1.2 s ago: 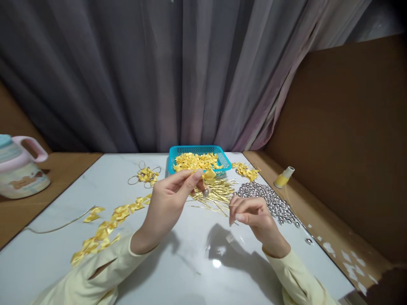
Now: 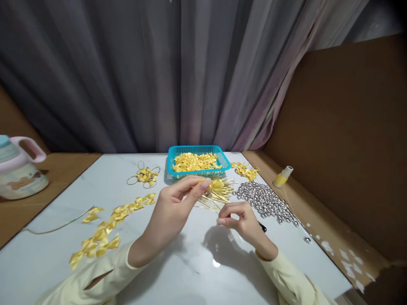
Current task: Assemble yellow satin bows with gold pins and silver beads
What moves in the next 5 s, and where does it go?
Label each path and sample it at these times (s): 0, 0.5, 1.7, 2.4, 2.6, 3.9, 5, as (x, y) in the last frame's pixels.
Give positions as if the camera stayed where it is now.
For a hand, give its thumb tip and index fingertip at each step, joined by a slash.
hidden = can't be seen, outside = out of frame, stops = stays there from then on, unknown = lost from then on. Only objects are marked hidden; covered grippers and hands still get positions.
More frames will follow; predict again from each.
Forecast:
yellow satin bow with gold loop: (214, 184) (214, 183) (218, 187) (223, 189) (222, 188) (220, 186) (214, 178)
silver bead: (207, 194) hidden (213, 202) (217, 204) (219, 204) (216, 202) (210, 195)
left hand: (208, 183)/(210, 194) (208, 182)/(208, 200) (214, 186)/(216, 196) (217, 188)/(215, 202) (217, 188)/(213, 202) (215, 187)/(212, 202) (210, 179)/(209, 193)
right hand: (215, 219)/(221, 228) (220, 216)/(224, 225) (227, 218)/(226, 222) (231, 211)/(231, 214) (233, 209)/(234, 212) (227, 214)/(226, 216) (228, 214)/(222, 222)

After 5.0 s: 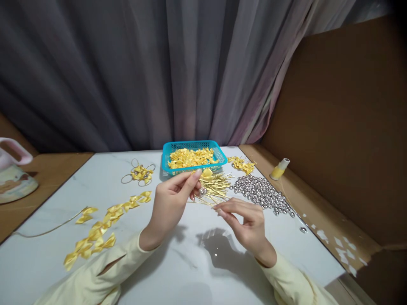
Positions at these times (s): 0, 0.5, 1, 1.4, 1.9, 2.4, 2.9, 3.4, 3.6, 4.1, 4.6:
yellow satin bow with gold loop: (205, 174) (203, 173) (206, 179) (206, 179) (205, 178) (204, 176) (209, 180) (225, 194) (228, 194) (227, 194) (226, 196)
silver bead: (202, 191) (201, 190) (203, 193) (197, 192) (199, 190) (201, 185) (207, 188) (222, 200) (223, 199) (225, 200) (226, 204)
left hand: (201, 175)/(200, 190) (199, 173)/(201, 187) (201, 178)/(202, 193) (201, 179)/(203, 191) (198, 178)/(199, 189) (197, 177)/(197, 192) (202, 181)/(204, 190) (220, 189)/(219, 210) (222, 190)/(221, 212) (223, 196)/(224, 204) (225, 198)/(223, 201)
right hand: (222, 210)/(216, 218) (217, 208)/(215, 218) (216, 206)/(215, 214) (215, 204)/(214, 213) (215, 206)/(214, 214) (214, 209)/(213, 216) (215, 212)/(211, 187) (222, 208)/(223, 199) (224, 204)/(225, 203) (223, 205)/(225, 205) (222, 208)/(228, 211)

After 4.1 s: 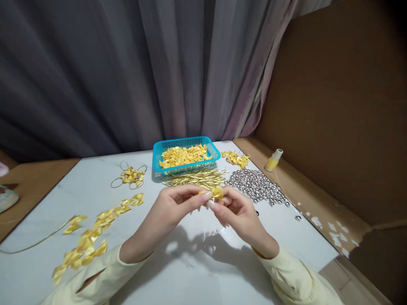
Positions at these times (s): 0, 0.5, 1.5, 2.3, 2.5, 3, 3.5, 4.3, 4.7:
yellow satin bow with gold loop: (214, 194) (213, 196) (217, 194) (217, 199) (216, 200) (215, 200) (215, 206) (212, 198) (215, 196)
silver bead: (212, 201) (214, 205) hidden hidden hidden hidden hidden (216, 210) (216, 203)
left hand: (210, 196)/(211, 205) (213, 198)/(210, 201) (210, 198)/(211, 201) (214, 197)/(214, 210) (214, 197)/(213, 208) (214, 194)/(214, 202) (213, 198)/(212, 209) (218, 204)/(215, 216) (216, 200)/(215, 198)
right hand: (210, 206)/(212, 206) (210, 209)/(217, 212) (219, 211)/(211, 208) (210, 211)/(224, 216) (211, 209)/(223, 216) (216, 209)/(216, 206) (217, 215)/(217, 214) (219, 197)/(220, 200) (220, 196)/(222, 201)

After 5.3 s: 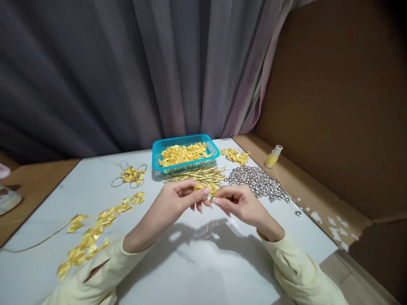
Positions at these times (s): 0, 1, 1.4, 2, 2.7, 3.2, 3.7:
yellow satin bow with gold loop: (208, 189) (215, 201) (215, 197) (215, 197) (213, 191) (213, 196) (215, 198)
silver bead: (209, 197) (211, 200) (211, 202) (210, 205) (209, 198) (211, 202) (216, 204)
left hand: (209, 192)/(208, 202) (213, 203)/(211, 219) (212, 196)/(213, 213) (212, 195)/(214, 212) (209, 190)/(212, 203) (210, 196)/(212, 211) (210, 200)/(216, 207)
right hand: (213, 201)/(213, 205) (206, 214)/(213, 208) (207, 211)/(216, 207) (214, 199)/(215, 202) (217, 202)/(212, 212) (217, 200)/(216, 212) (220, 197)/(213, 207)

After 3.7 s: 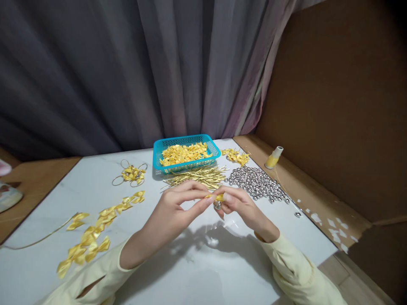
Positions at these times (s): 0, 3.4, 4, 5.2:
yellow satin bow with gold loop: (216, 197) (187, 198) (149, 174) (147, 184)
silver bead: (217, 204) (190, 205) (148, 183) (147, 187)
left hand: (211, 200)/(217, 206) (155, 199)/(162, 206) (139, 177)/(137, 207) (149, 178)/(147, 196)
right hand: (222, 197)/(214, 207) (190, 197)/(194, 206) (151, 187)/(161, 177) (149, 197)/(151, 171)

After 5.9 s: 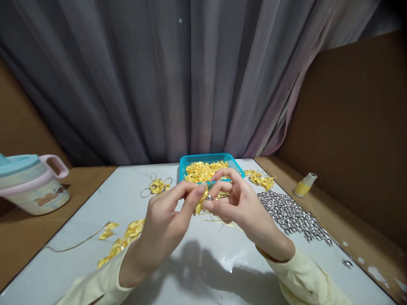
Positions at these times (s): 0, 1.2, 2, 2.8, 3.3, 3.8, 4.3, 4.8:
yellow satin bow with gold loop: (202, 200) (212, 196) (215, 206) (220, 202) (221, 207) (223, 213) (222, 208) (222, 198)
silver bead: (209, 198) (214, 197) hidden hidden hidden hidden hidden (218, 206)
left hand: (201, 189)/(201, 203) (208, 191)/(202, 214) (212, 202)/(203, 229) (212, 202)/(210, 219) (213, 209)/(209, 225) (217, 214)/(214, 232) (215, 206)/(208, 229) (210, 195)/(206, 197)
right hand: (204, 204)/(216, 183) (209, 208)/(221, 196) (213, 228)/(221, 219) (218, 225)/(225, 221) (218, 230)/(217, 219) (221, 234)/(226, 223) (218, 231)/(223, 220) (221, 207)/(230, 211)

